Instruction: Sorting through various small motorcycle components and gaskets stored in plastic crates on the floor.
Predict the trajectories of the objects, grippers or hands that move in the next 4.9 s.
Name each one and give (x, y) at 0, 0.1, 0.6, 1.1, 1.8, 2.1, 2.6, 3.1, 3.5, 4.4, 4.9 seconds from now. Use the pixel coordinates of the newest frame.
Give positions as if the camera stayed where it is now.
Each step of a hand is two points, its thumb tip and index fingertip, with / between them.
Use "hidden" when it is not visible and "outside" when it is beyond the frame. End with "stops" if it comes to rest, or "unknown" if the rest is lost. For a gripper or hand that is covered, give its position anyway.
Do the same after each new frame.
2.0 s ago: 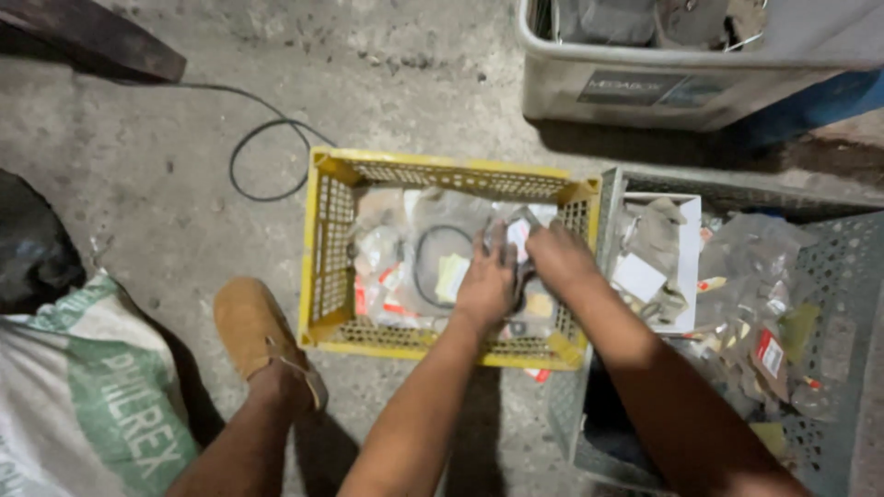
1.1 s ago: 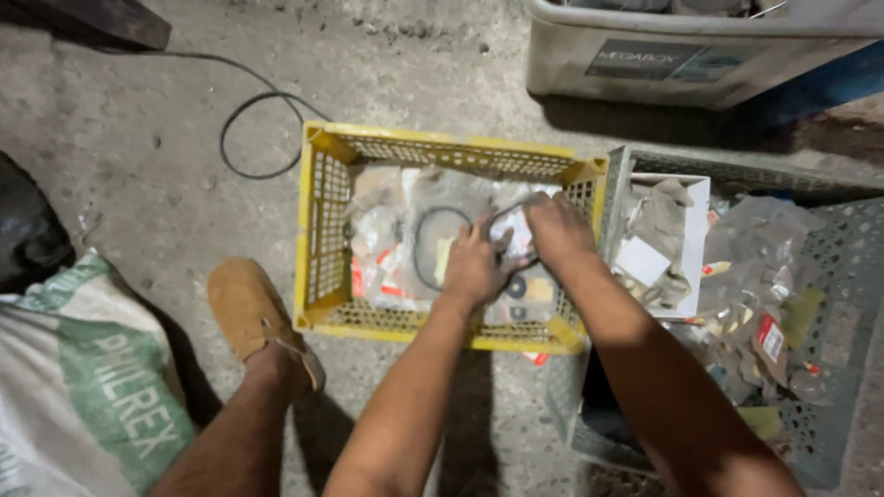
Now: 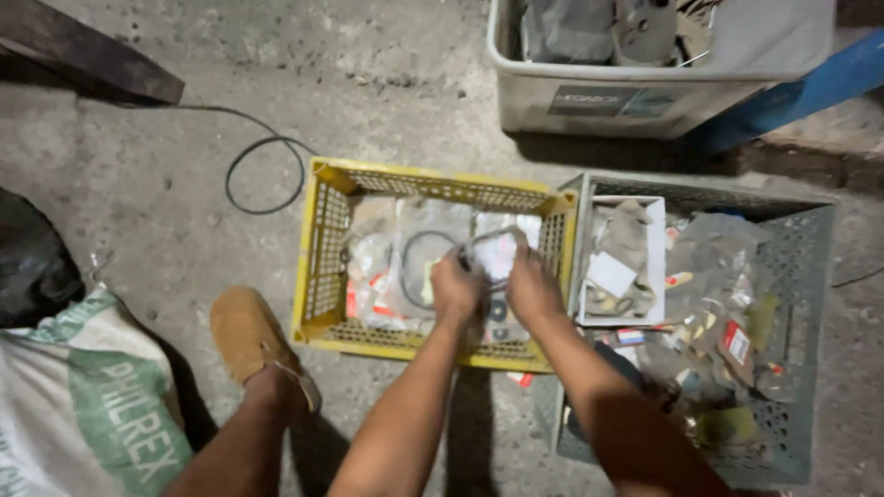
bagged square black gasket with white label: (493, 257) (490, 256) (495, 272) (383, 216) (371, 213) (380, 212) stops
crumpled translucent plastic bag: (714, 258) (714, 258) (714, 258) (714, 258) (714, 258) (714, 258) (714, 258) (714, 258) (714, 258) (734, 250) (726, 239)
left hand: (479, 267)/(465, 252) (470, 264)/(458, 246) (466, 277)/(459, 262) (374, 244)/(359, 224) (365, 252)/(360, 244) (430, 249)/(425, 220) (663, 369)/(660, 345) (661, 340)/(677, 294) (644, 325)/(655, 295) (640, 275)/(642, 264) (644, 279)/(643, 271)
right hand: (518, 277)/(523, 248) (513, 279)/(523, 238) (501, 293)/(503, 288) (404, 251)/(415, 231) (390, 260)/(412, 228) (450, 254)/(461, 232) (646, 356)/(660, 345) (716, 309)/(728, 303) (705, 304)/(711, 296) (676, 259)/(684, 249) (694, 258)/(703, 255)

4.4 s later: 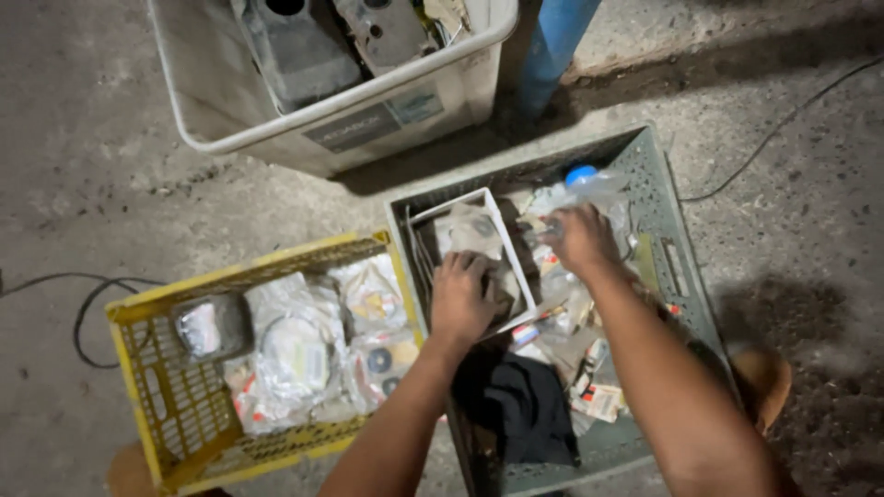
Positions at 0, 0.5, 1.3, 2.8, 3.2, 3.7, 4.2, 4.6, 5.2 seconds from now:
black cloth rag: (522, 407) (522, 407) (522, 407) (509, 369) outside outside outside outside outside
small dusty clear parts packet: (486, 287) (483, 287) (466, 329) (450, 420) (411, 426) outside outside outside outside
crumpled translucent plastic bag: (587, 214) (577, 206) (599, 253) stops
left hand: (494, 283)/(493, 271) (494, 288)/(493, 279) (463, 350)/(467, 342) (413, 412)/(421, 391) (436, 453)/(457, 433) outside outside outside outside
right hand: (545, 241)/(551, 227) (563, 233)/(572, 225) (554, 333)/(536, 319) (539, 345)/(545, 335) outside outside outside outside outside

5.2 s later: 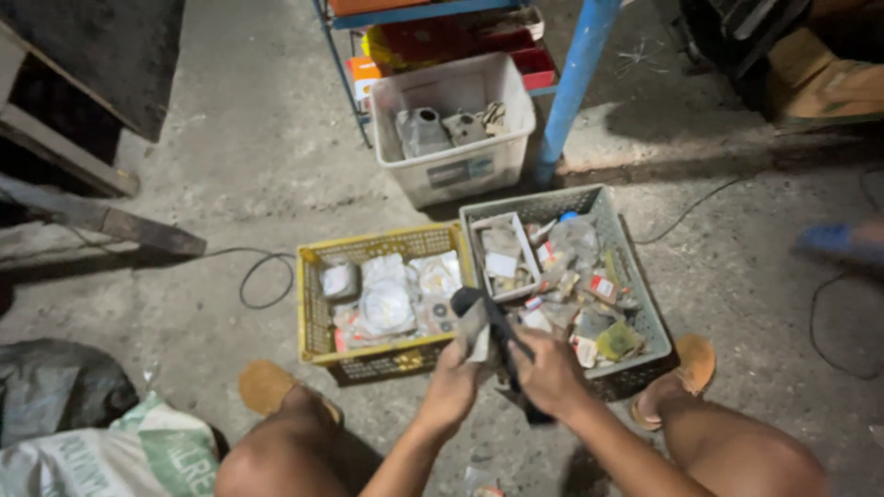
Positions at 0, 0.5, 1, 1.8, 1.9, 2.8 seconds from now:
black cloth rag: (503, 345) (509, 350) (512, 356) (530, 366) (529, 364) (510, 334)
small dusty clear parts packet: (472, 331) (469, 332) (481, 339) (483, 350) (483, 348) (470, 332)
left hand: (481, 362)/(495, 320) (472, 340)/(486, 352) (452, 332)/(481, 339) (477, 342)/(492, 343) (475, 346)/(488, 336) (475, 341)/(487, 343)
right hand: (513, 350)/(509, 336) (516, 368)/(502, 337) (519, 351)/(515, 327) (531, 342)/(525, 317) (536, 342)/(532, 318) (499, 377)/(488, 353)

